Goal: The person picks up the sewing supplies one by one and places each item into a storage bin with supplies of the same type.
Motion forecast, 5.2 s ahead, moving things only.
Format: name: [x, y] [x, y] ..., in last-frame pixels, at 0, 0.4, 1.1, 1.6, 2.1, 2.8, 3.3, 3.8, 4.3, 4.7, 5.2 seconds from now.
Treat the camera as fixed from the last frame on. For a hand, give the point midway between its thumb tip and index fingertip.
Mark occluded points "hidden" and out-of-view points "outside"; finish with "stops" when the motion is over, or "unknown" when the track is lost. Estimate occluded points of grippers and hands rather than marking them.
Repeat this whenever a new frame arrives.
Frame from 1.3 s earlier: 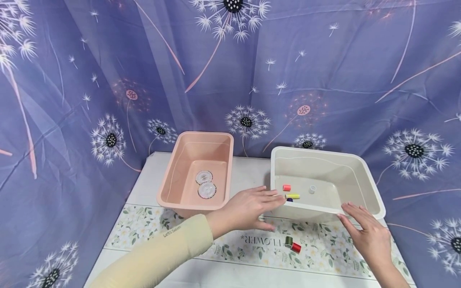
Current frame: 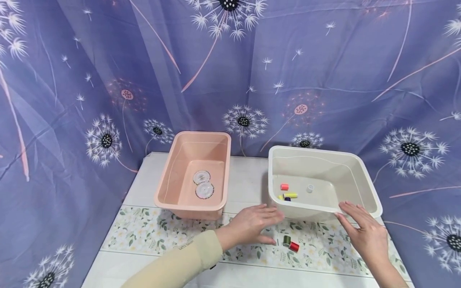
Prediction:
dark green thread spool: [287, 241] [287, 241] [287, 241] [287, 241] [287, 241] [287, 240] [287, 238] [288, 238] [288, 231] [291, 223] [294, 207]
left hand: [283, 231] [285, 234] [287, 235] [287, 236] [290, 238] [292, 241] [290, 239] [291, 238] [291, 231] [293, 222] [297, 206]

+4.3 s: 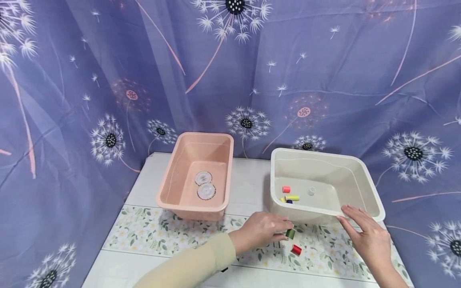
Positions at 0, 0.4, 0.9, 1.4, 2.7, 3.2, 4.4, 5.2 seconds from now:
dark green thread spool: [290, 234] [293, 225] [296, 209] [302, 194] [307, 179] [307, 179] [304, 189] [304, 189]
left hand: [293, 233] [295, 225] [299, 208] [304, 195] [310, 181] [308, 182] [312, 179] [312, 186]

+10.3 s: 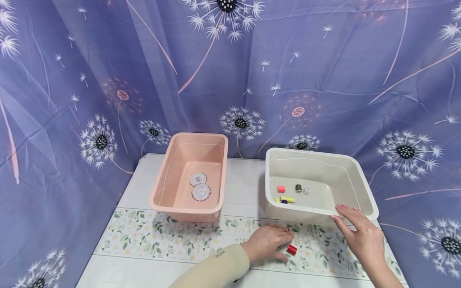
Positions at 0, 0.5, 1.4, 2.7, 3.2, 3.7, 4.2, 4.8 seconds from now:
red thread spool: [292, 250] [291, 250] [291, 250] [292, 241] [293, 242] [295, 238] [299, 230] [302, 214]
left hand: [294, 248] [295, 250] [295, 252] [296, 243] [297, 243] [299, 239] [303, 230] [306, 214]

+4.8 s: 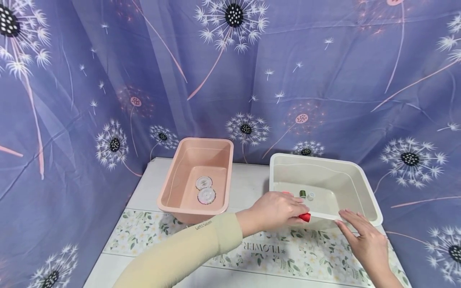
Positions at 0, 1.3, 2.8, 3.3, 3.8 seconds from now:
red thread spool: [305, 217] [308, 192] [305, 189] [309, 210] [309, 210]
left hand: [309, 217] [310, 195] [305, 194] [309, 192] [312, 194]

